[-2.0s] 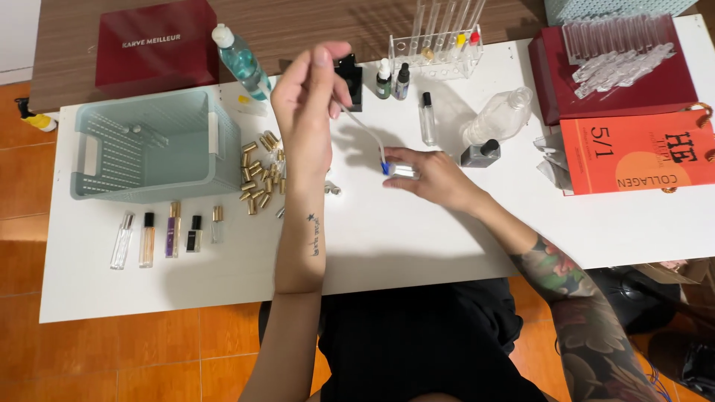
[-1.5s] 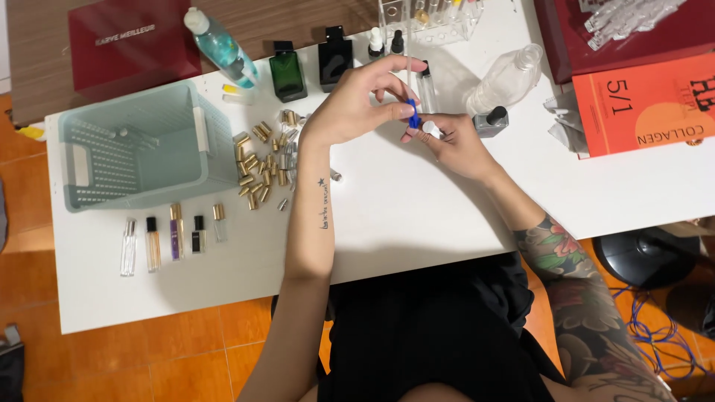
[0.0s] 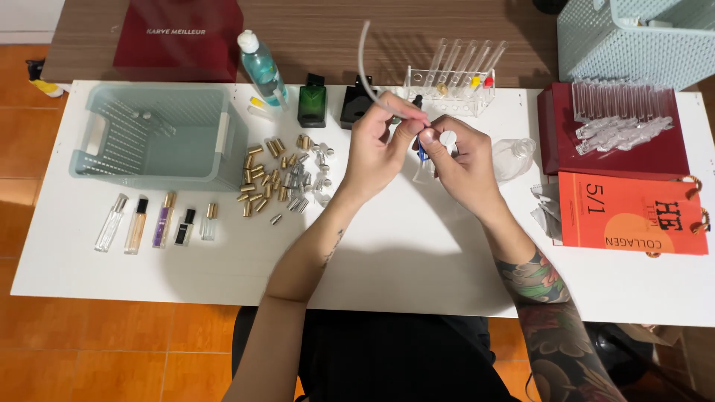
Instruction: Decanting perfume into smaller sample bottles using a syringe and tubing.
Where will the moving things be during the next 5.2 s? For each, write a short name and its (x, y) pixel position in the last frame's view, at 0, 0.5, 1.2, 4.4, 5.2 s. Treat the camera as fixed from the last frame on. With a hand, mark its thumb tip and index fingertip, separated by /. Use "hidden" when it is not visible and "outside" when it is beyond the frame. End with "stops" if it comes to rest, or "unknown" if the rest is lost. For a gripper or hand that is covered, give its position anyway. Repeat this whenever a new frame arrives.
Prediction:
plastic syringe with white plunger: (448, 141) (476, 113) (673, 95) hidden hidden
clear tubing with blue clamp: (422, 151) (438, 123) (403, 171) (396, 160) (419, 189)
left hand: (421, 122)/(419, 117) (429, 108)/(426, 103) (411, 150)/(415, 149) (410, 154)/(413, 134) (452, 134)/(459, 109)
right hand: (425, 133)/(422, 144) (451, 124)/(460, 110) (627, 83)/(590, 101) (688, 114)/(682, 104) unknown

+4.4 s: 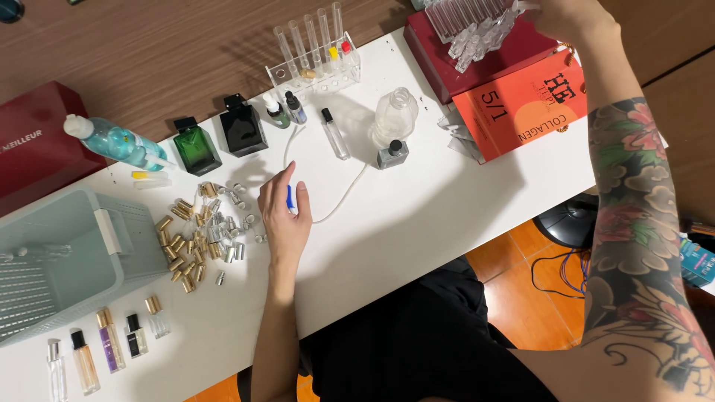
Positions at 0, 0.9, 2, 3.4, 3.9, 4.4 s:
plastic syringe with white plunger: hidden hidden (411, 64) (386, 65) stops
clear tubing with blue clamp: (290, 198) (308, 227) stops
small clear sample vial: hidden hidden (335, 139) (347, 142) (348, 141) (354, 144)
left hand: (301, 184)/(292, 164) (317, 160)/(308, 132) (351, 159)/(329, 135) (364, 156)/(345, 137) (365, 156)/(347, 138) (370, 158)/(350, 142)

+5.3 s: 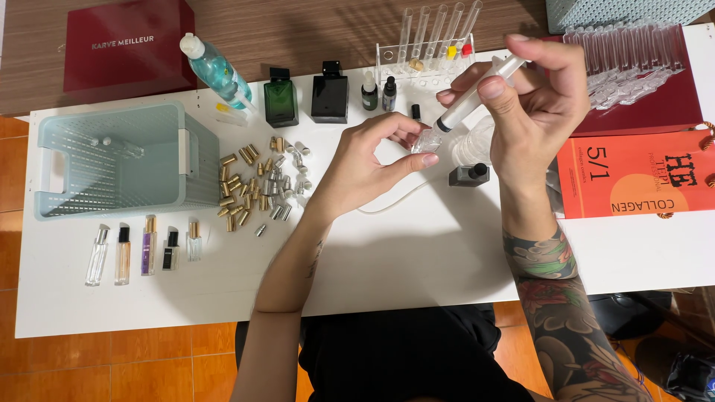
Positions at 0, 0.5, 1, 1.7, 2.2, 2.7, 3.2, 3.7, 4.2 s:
plastic syringe with white plunger: (479, 92) (462, 98) (593, 55) (628, 68) (639, 63) (564, 80) (461, 116) (445, 125) (439, 125)
clear tubing with blue clamp: (362, 210) (362, 210) (362, 210) (362, 210) (342, 204) (326, 217) (231, 276) hidden hidden
small clear sample vial: (426, 141) (422, 141) (381, 151) (376, 165) (380, 174) stops
left hand: (435, 162)/(420, 139) (426, 159)/(413, 136) (387, 164)/(384, 145) (382, 172)/(386, 147) (377, 133)/(374, 128) (376, 138)/(375, 129) (368, 141)/(368, 132) (366, 137)/(364, 125) (365, 131)/(356, 131)
right hand: (488, 76)/(513, 54) (482, 79)/(502, 48) (646, 46)/(642, 13) (694, 79)/(640, 58) (706, 60)/(647, 54) (621, 63)/(604, 42) (473, 115)/(482, 92) (429, 136)/(431, 112) (420, 135)/(422, 114)

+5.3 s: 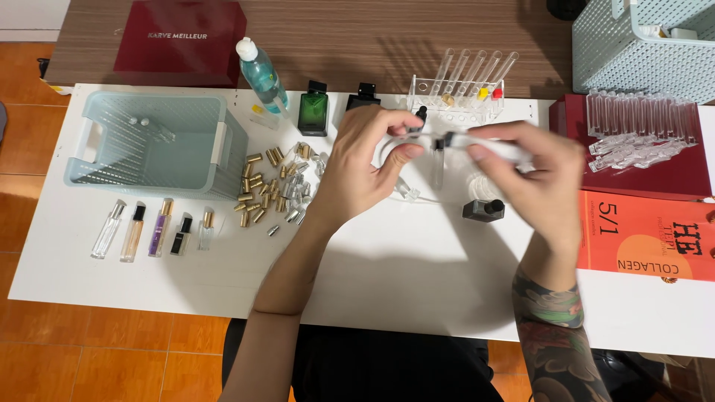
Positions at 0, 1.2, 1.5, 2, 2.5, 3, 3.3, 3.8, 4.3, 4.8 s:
plastic syringe with white plunger: (483, 145) (607, 104) (618, 103) (496, 157) (428, 142) (408, 142) (405, 147) (406, 163) (408, 170) (421, 165)
clear tubing with blue clamp: (385, 168) (422, 156) (427, 153) (355, 186) (348, 171) (348, 152) (351, 142) (338, 131) stops
left hand: (414, 141)/(409, 131) (422, 169)/(440, 139) (431, 183)/(443, 124) (454, 192)/(464, 148) (400, 126)/(438, 133) (371, 118)/(413, 120) (369, 115)/(402, 130) (361, 110)/(392, 131) (365, 110)/(395, 132) (375, 109)/(409, 128)
right hand: (476, 146)/(481, 136) (630, 111)/(613, 113) (648, 110)/(622, 115) (510, 151)/(516, 134) (460, 145)/(469, 146) (428, 167)/(435, 174) (419, 179)/(431, 182) (421, 206)/(430, 209) (427, 219)/(436, 224) (442, 220)/(450, 224)

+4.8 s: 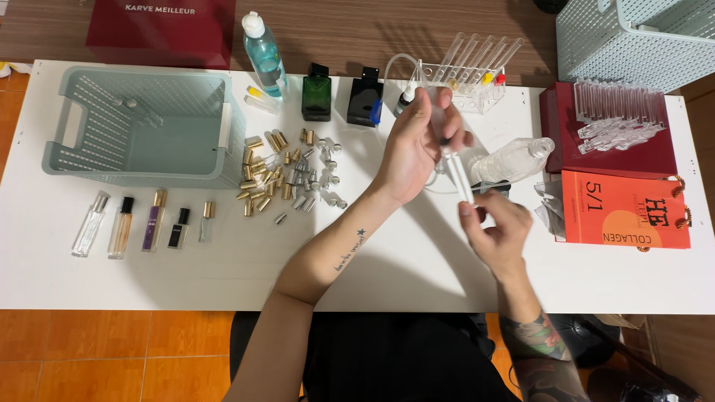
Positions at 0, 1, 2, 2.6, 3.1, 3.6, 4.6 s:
plastic syringe with white plunger: (449, 147) (623, 98) (573, 107) (560, 123) (585, 130) (596, 132) (421, 165)
clear tubing with blue clamp: (375, 112) (490, 126) (426, 218) (431, 227) (428, 223) (429, 224) (403, 145)
left hand: (413, 90)/(445, 109) (498, 165)/(509, 130) (482, 139)/(479, 131) (482, 148)/(480, 142) (485, 160)/(487, 153) (424, 117)/(430, 119) (413, 150)/(422, 127)
right hand: (464, 201)/(470, 205) (651, 96)/(602, 80) (671, 97)/(590, 141) (647, 93)/(592, 136) (664, 105)/(594, 153) (681, 146)/(580, 163) (419, 176)/(408, 162)

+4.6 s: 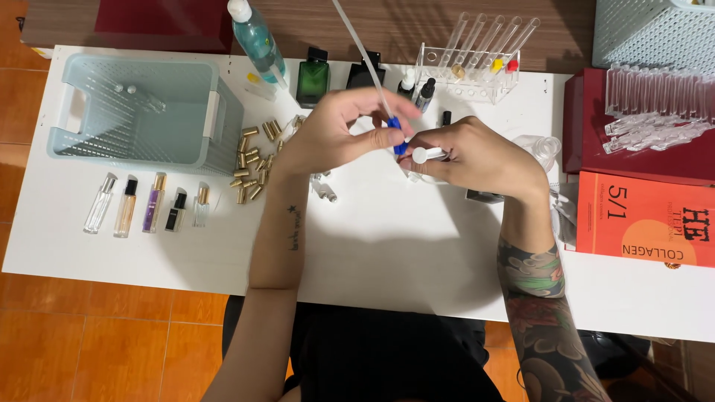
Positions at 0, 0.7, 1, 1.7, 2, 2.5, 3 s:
plastic syringe with white plunger: (420, 155) (435, 130) (439, 129) (456, 124) (459, 129) (454, 141) (454, 151)
clear tubing with blue clamp: (397, 134) (399, 115) (401, 120) (424, 147) (423, 146) (420, 148) (417, 147)
left hand: (401, 141)/(413, 115) (400, 112)/(401, 96) (395, 93)/(402, 92) (417, 126)/(415, 120) (418, 140)/(419, 130) (418, 138)/(423, 126) (413, 133)/(421, 125)
right hand: (416, 168)/(407, 152) (404, 149)/(402, 135) (406, 148)/(406, 137) (423, 131)/(421, 150) (427, 139)/(424, 156) (413, 143)/(420, 147) (415, 152)/(418, 153)

